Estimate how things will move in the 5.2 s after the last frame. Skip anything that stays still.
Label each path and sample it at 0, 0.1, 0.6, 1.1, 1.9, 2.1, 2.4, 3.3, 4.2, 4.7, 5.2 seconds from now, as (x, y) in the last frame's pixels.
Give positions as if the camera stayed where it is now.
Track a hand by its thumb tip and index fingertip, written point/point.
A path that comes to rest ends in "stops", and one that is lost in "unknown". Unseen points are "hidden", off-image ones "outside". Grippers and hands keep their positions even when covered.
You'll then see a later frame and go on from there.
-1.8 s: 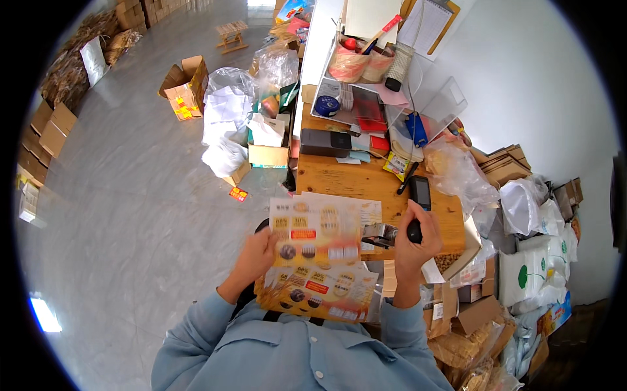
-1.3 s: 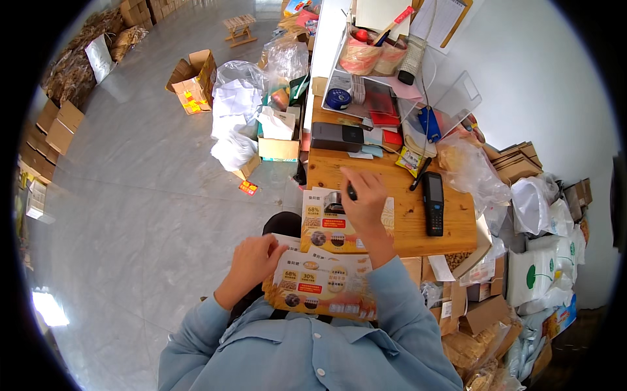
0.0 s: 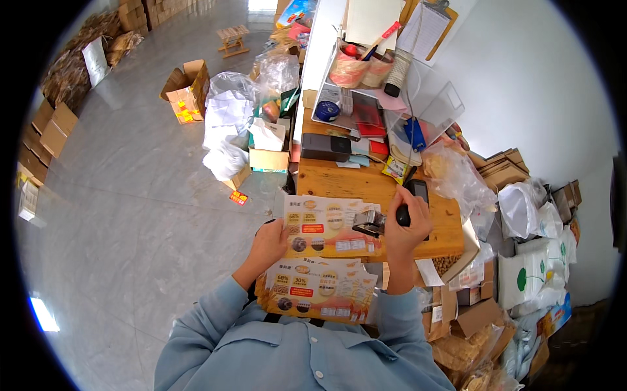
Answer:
metal stamp with black handle: (381, 222) (383, 226) (385, 230) (356, 208) (355, 197) (384, 212) (380, 217) (350, 208) (378, 239) (381, 244) (381, 246)
yellow printed sheet: hidden (333, 226) (322, 224) (316, 286) (315, 287) (315, 287) hidden hidden hidden hidden hidden
yellow printed sheet: hidden hidden hidden (331, 224) (330, 225) (325, 223) (314, 281) (312, 288) hidden hidden hidden
left hand: (290, 229)/(284, 233) (287, 228)/(280, 233) (285, 230)/(279, 231) (274, 276)/(267, 274) (291, 223)/(285, 228) (283, 229)/(282, 234) (280, 277)/(271, 277) (302, 228)/(286, 236) (291, 227)/(282, 228) stops
right hand: (400, 196)/(400, 186) (403, 198)/(403, 190) (404, 206)/(406, 197) (366, 186)/(366, 174) (368, 171)/(367, 162) (404, 186)/(404, 174) (394, 194)/(395, 182) (365, 181)/(364, 173) (397, 216)/(398, 207) (398, 222)/(399, 214) (397, 225)/(399, 216)

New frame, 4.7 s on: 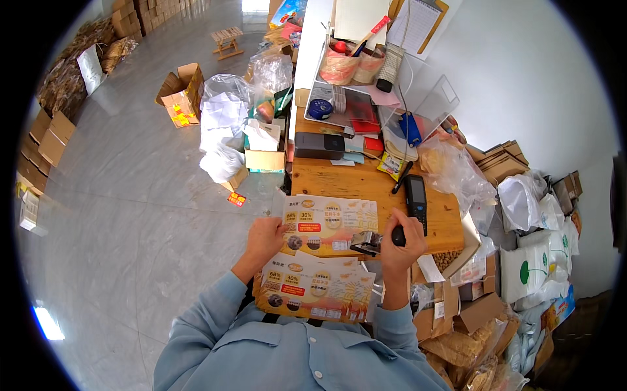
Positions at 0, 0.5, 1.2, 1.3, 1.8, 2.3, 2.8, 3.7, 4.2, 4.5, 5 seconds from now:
metal stamp with black handle: (377, 241) (377, 244) (374, 247) (374, 247) (373, 250) (377, 253) (376, 253) (380, 252) (368, 238) (334, 204) (325, 204)
yellow printed sheet: (329, 227) (327, 226) (330, 227) (330, 226) (330, 226) (330, 226) (325, 224) (317, 210) (327, 224) stops
left hand: (286, 227)/(281, 230) (284, 226)/(278, 228) (284, 227)/(278, 230) (287, 220)/(282, 219) outside (287, 230)/(274, 234) (286, 230)/(279, 236) (277, 219)/(280, 226) (273, 249)/(261, 251) (292, 231)/(285, 227) (299, 230)/(286, 230)
right hand: (393, 219)/(395, 210) (393, 222)/(394, 213) (391, 225)/(391, 216) (391, 226)/(392, 217) (393, 226)/(394, 218) (398, 229)/(397, 222) (393, 232)/(395, 224) (399, 232)/(401, 224) (384, 214)/(383, 207) (341, 184)/(338, 174) (329, 186)/(327, 177)

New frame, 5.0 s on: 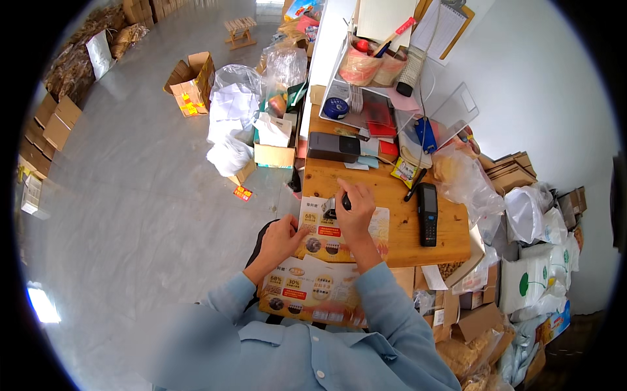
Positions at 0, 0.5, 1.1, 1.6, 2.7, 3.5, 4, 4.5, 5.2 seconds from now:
metal stamp with black handle: (337, 207) (413, 196) (416, 203) stops
stack of yellow printed sheets: (313, 290) (313, 290) (320, 288) (321, 289) (325, 286) (322, 268) (318, 236) (283, 279) (288, 289)
yellow printed sheet: (341, 231) (324, 219) (320, 294) hidden hidden hidden hidden hidden hidden
left hand: (307, 231)/(295, 230) (284, 220)/(281, 222) (276, 277)/(262, 248) (288, 295)/(278, 260) (281, 288)/(296, 275) (288, 274)/(296, 257) (283, 244)/(282, 225) (251, 279)/(256, 265) (292, 239)/(284, 213)
right hand: (342, 189)/(341, 180) (426, 174)/(428, 167) (426, 218)/(443, 206) (356, 294)/(358, 283) (360, 289)/(384, 253) (353, 272)/(360, 261) (344, 252)/(350, 240) (376, 249)/(376, 244) (360, 239)/(380, 223)

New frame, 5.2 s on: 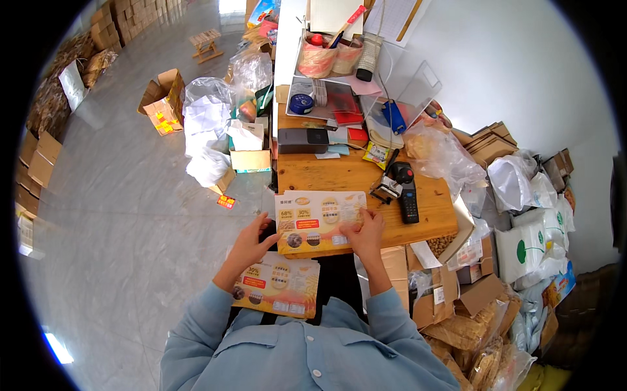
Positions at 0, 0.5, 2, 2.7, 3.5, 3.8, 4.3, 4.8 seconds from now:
metal stamp with black handle: (393, 184) (393, 184) (393, 184) (384, 178) (314, 205) (340, 187) (344, 194) (312, 206)
yellow printed sheet: hidden hidden hidden hidden (320, 224) (320, 224) (296, 242) (280, 287)
left hand: (276, 236)/(266, 212) (281, 221)/(278, 214) (275, 225)/(272, 218) (282, 225)/(276, 231) (287, 225)/(276, 231) (284, 223)/(276, 229) (256, 245)/(251, 247) (251, 257)/(241, 253)
right hand: (344, 228)/(362, 210) (352, 217)/(355, 212) (364, 221)/(366, 212) (388, 162)/(394, 159) (315, 191)/(314, 177) (346, 172)/(348, 155) (346, 177)/(346, 162) (313, 193)/(312, 181)

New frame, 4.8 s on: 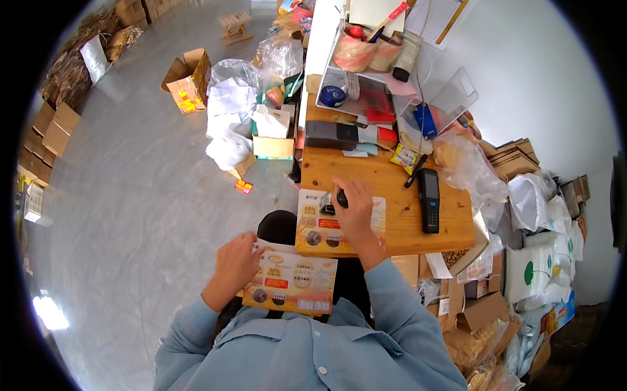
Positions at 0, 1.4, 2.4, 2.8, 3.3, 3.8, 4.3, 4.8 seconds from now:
metal stamp with black handle: (333, 203) (336, 198) (373, 196) (339, 197) (357, 191) (379, 208) (379, 204) (376, 200)
yellow printed sheet: (339, 224) (290, 277) (291, 282) hidden hidden hidden hidden hidden
yellow printed sheet: hidden (339, 223) (319, 225) (295, 279) (297, 279) (297, 279) (297, 279) hidden
yellow printed sheet: hidden hidden hidden (339, 221) (341, 220) (338, 219) (327, 220) (321, 239)
left hand: (265, 248)/(255, 243) (251, 260)/(243, 259) (280, 242)/(274, 246) (256, 263)/(244, 267) (302, 221)/(293, 225) (294, 222)/(289, 225) (289, 229)/(286, 224) (274, 248)/(269, 250)
right hand: (336, 190)/(337, 178) (338, 184)/(339, 172) (381, 177)/(384, 163) (344, 182)/(344, 170) (366, 172)/(370, 156) (392, 186)/(395, 173) (396, 182)/(400, 170) (385, 182)/(390, 169)

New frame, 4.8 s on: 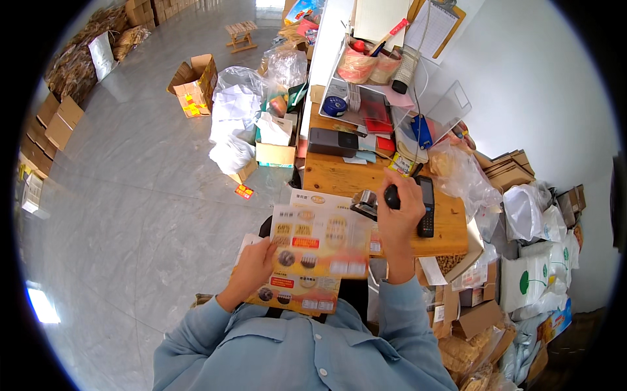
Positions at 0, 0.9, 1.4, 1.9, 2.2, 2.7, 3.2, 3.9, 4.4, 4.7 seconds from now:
metal stamp with black handle: (374, 202) (333, 199) (377, 199) (340, 200) (336, 203) (378, 200) (359, 198) (355, 197) (384, 199) (348, 199)
yellow printed sheet: (320, 240) (294, 281) (294, 281) hidden hidden hidden hidden hidden hidden hidden
yellow printed sheet: hidden (330, 224) (334, 222) (293, 278) (293, 281) (293, 281) hidden hidden hidden hidden
yellow printed sheet: hidden hidden hidden (339, 224) (339, 224) (337, 223) (304, 268) (296, 281) (296, 281) hidden
yellow printed sheet: hidden hidden hidden hidden hidden hidden (339, 221) (339, 224) (334, 222) (298, 280)
left hand: (274, 249)/(269, 251) (291, 226)/(282, 231) (294, 228)/(290, 231) (249, 275)/(240, 270) (296, 236)/(283, 237) (296, 226)/(289, 232) (262, 269)/(255, 268) (301, 225)/(292, 230) (289, 233)/(281, 236) (259, 273)/(249, 274)
right hand: (383, 185)/(387, 172) (339, 181)/(340, 170) (388, 181)/(393, 166) (345, 185)/(345, 172) (340, 189)/(341, 179) (388, 181)/(393, 165) (365, 180)/(367, 165) (363, 181)/(367, 167) (396, 181)/(400, 167) (353, 182)/(353, 169)

